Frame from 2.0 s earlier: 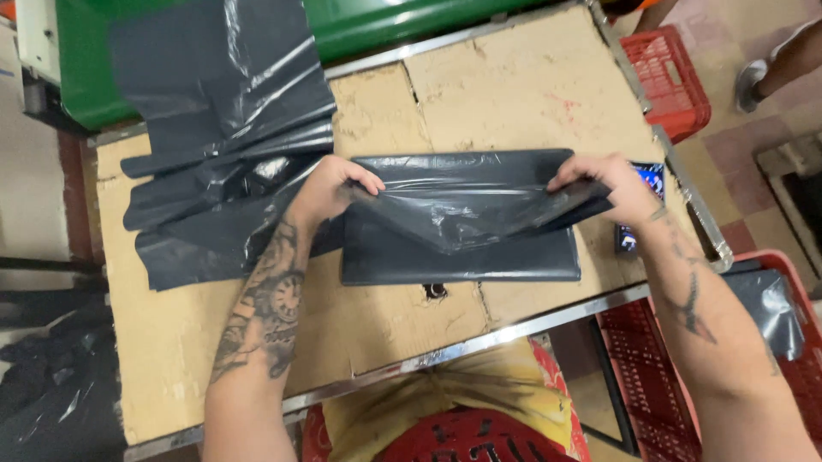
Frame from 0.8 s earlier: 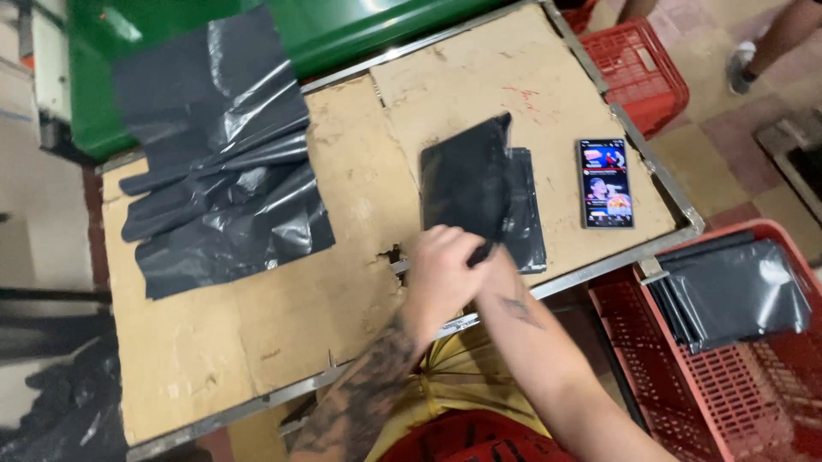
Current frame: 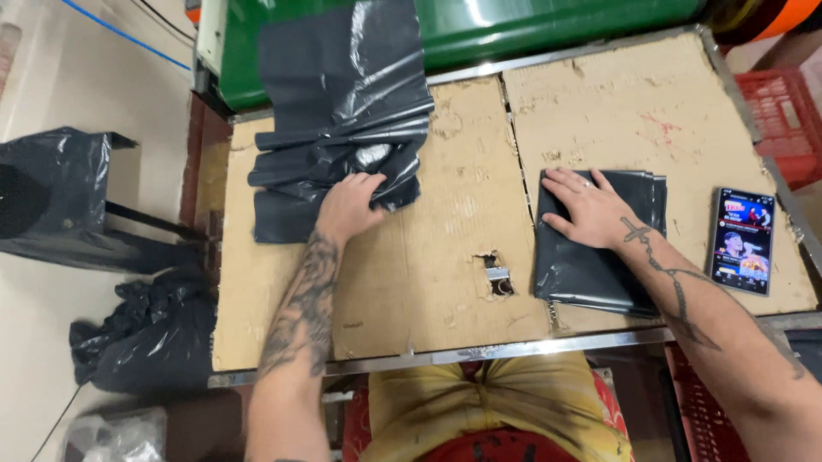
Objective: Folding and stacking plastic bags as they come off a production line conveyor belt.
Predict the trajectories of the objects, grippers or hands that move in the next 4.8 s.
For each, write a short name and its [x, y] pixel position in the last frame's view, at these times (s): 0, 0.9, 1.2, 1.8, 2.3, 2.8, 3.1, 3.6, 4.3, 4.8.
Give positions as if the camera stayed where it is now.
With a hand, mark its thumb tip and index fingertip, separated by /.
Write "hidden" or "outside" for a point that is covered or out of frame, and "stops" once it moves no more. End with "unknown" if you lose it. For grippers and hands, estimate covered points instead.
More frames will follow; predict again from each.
black plastic bag: [340, 128] [406, 294] [390, 323] [410, 219] [403, 211] [400, 200] [391, 231] [394, 233] [426, 222] [439, 233]
left hand: [383, 216]/[387, 179] [324, 403]/[363, 379] outside/[329, 435] [314, 196]/[314, 188] [293, 162]/[295, 174] [323, 171]/[306, 159] [312, 227]/[318, 218] [389, 227]/[372, 202] [398, 267]/[396, 265] [467, 276]/[483, 248]
right hand: [543, 219]/[542, 185] [527, 338]/[530, 322] [568, 388]/[567, 366] [456, 160]/[475, 154] [457, 141]/[475, 131] [447, 130]/[452, 117] [470, 201]/[463, 193] [412, 223]/[411, 187] [403, 179]/[413, 168] [405, 216]/[381, 197]

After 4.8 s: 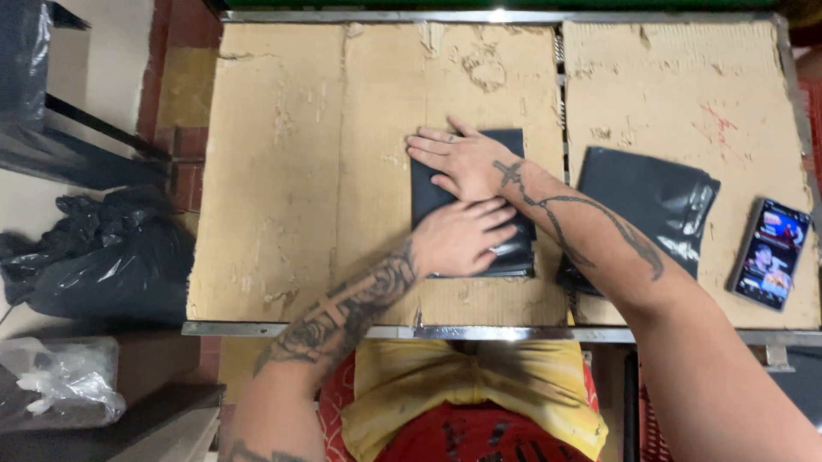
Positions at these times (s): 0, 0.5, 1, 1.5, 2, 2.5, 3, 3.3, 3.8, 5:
black plastic bag: [646, 212] [646, 212] [646, 212] [631, 237] hidden hidden hidden hidden [770, 336] hidden
black plastic bag: [473, 203] [476, 190] [647, 226] [633, 224] [527, 240] [521, 251] [514, 247] [518, 255] [736, 320] [810, 386]
left hand: [494, 254]/[517, 227] [431, 228]/[407, 187] [590, 280]/[568, 291] [581, 278]/[559, 259] [465, 209]/[464, 179] [523, 279]/[488, 207] [509, 278]/[480, 207] [531, 238]/[496, 192] [762, 317]/[779, 290] [444, 197]/[444, 176]
right hand: [433, 177]/[408, 150] [501, 148]/[504, 135] [685, 178]/[680, 168] [656, 192]/[655, 172] [589, 258]/[618, 219] [544, 244]/[574, 185] [506, 266]/[531, 197] [540, 250]/[568, 185] [726, 333]/[750, 304] [788, 407]/[812, 423]

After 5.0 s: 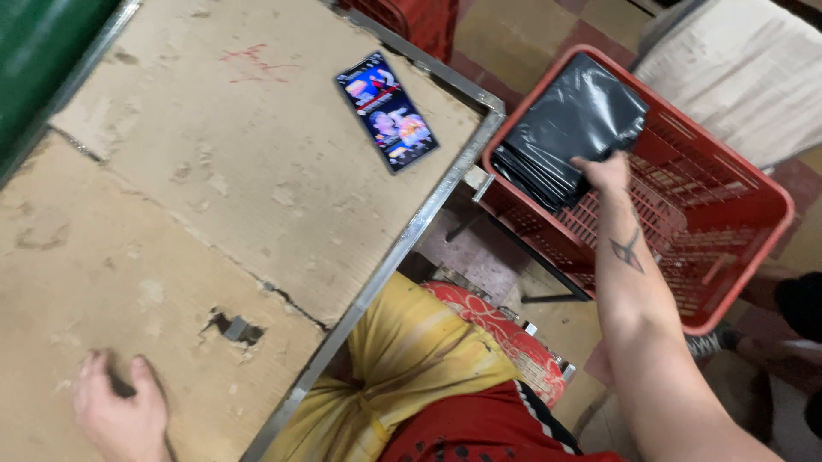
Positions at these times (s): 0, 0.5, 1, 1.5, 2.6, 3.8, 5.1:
black plastic bag: [574, 126] [568, 145] stops
left hand: [136, 363]/[108, 354] [58, 377]/[51, 358] [9, 324]/outside outside [73, 367]/[32, 360] [57, 363]/[37, 360] outside
right hand: [579, 155]/[605, 145] [243, 229]/[239, 199] [93, 187]/[102, 147] [60, 111]/[83, 83] [163, 219]/[156, 174] [169, 218]/[171, 177] [18, 92]/[53, 92]

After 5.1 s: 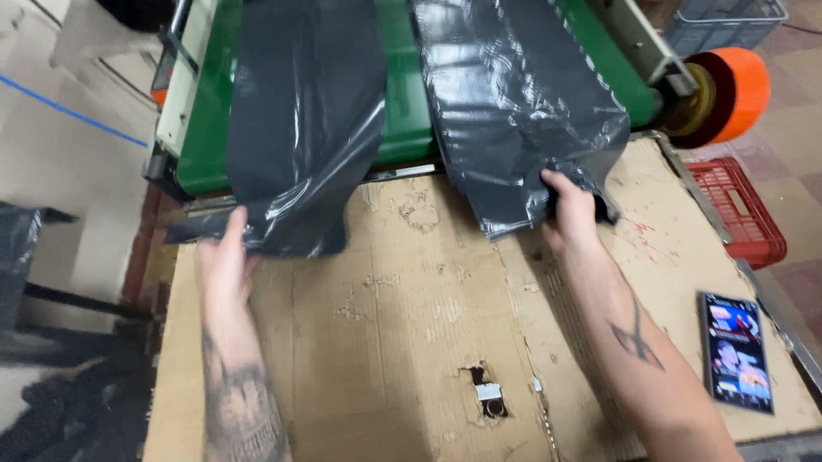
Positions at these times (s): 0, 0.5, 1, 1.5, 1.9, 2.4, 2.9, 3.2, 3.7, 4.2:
black plastic bag: [520, 103] outside [557, 340] [564, 315] [558, 389] [574, 404] [672, 425] [659, 424] [571, 432] [571, 432]
black plastic bag: [302, 128] [311, 274] [311, 274] [311, 274] [311, 274] [311, 274] [311, 274] [311, 274] [305, 276] [363, 385]
left hand: [254, 210]/[217, 226] outside [446, 224]/[438, 227] [453, 243]/[449, 225] [458, 324]/[474, 322] [475, 394]/[410, 345] outside/[639, 449] outside/[665, 434] [318, 332]/[319, 338] outside
right hand: [537, 161]/[541, 169] [758, 432]/[767, 402] [623, 265]/[641, 254] [646, 260]/[650, 238] [628, 357]/[605, 336] [474, 307]/[508, 270] [665, 310]/[654, 288] [548, 330]/[534, 293] [493, 326]/[478, 303] [491, 456]/[487, 427]

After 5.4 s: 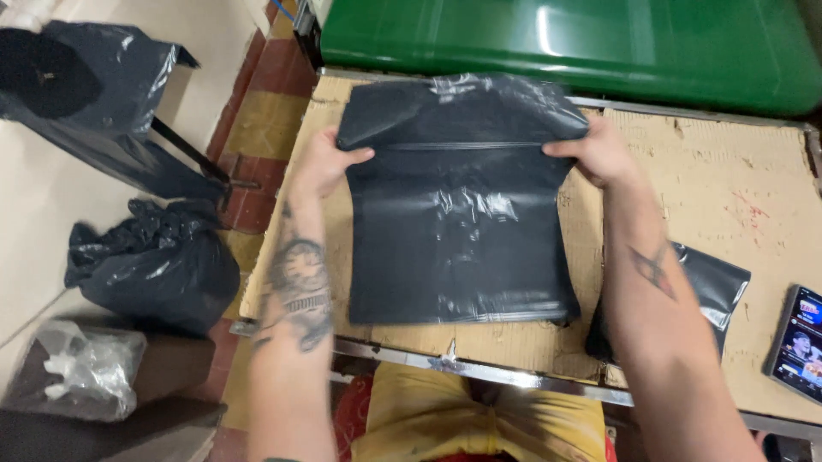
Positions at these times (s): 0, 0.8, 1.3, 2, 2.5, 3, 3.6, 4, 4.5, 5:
black plastic bag: [694, 298] [694, 298] [694, 298] [694, 298] [694, 298] [704, 319] hidden hidden hidden [720, 341]
black plastic bag: [462, 203] [459, 250] [487, 252] [486, 274] [740, 300] [697, 308] [509, 292] [498, 288] [502, 287] [671, 322]
left hand: [376, 161]/[364, 147] [400, 246]/[369, 220] [450, 287]/[449, 272] [458, 306]/[431, 271] [637, 346]/[640, 335] [617, 340]/[588, 312] [448, 284]/[436, 248] [507, 322]/[457, 259] [509, 317]/[456, 258] [629, 315]/[628, 284]
right hand: [538, 156]/[545, 133] [484, 228]/[511, 186] [469, 196]/[483, 186] [494, 234]/[492, 197] [749, 243]/[738, 232] [704, 272]/[702, 254] [546, 280]/[555, 238] [493, 282]/[492, 231] [501, 279]/[509, 223] [630, 350]/[644, 314]

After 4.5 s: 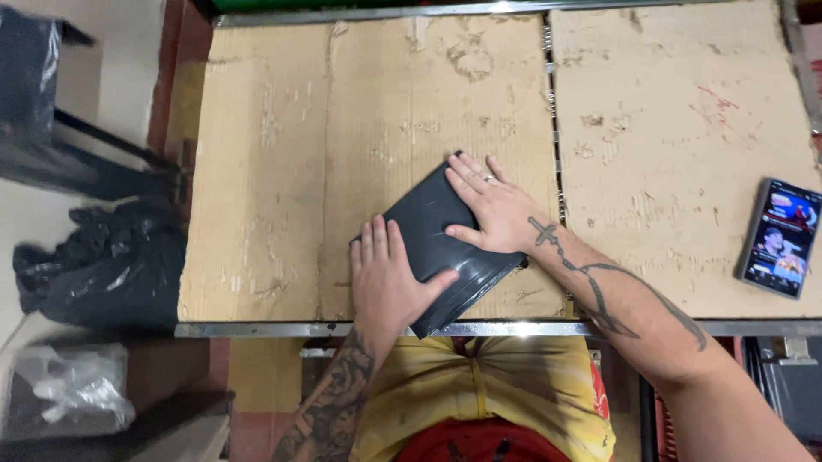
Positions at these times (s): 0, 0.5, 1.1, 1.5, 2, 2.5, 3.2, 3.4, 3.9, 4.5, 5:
black plastic bag: [439, 246] [597, 257] outside outside outside hidden hidden hidden hidden hidden hidden
left hand: [457, 276]/[391, 222] [558, 262]/[554, 226] [460, 302]/[486, 259] unknown
right hand: [445, 236]/[447, 172] [580, 291]/[593, 250] outside [808, 402]/[819, 429] [782, 204]/[805, 192] [525, 159]/[554, 123] [525, 160]/[553, 122] [532, 153]/[570, 108] [520, 165]/[557, 118] [530, 158]/[572, 105] [534, 158]/[572, 107]

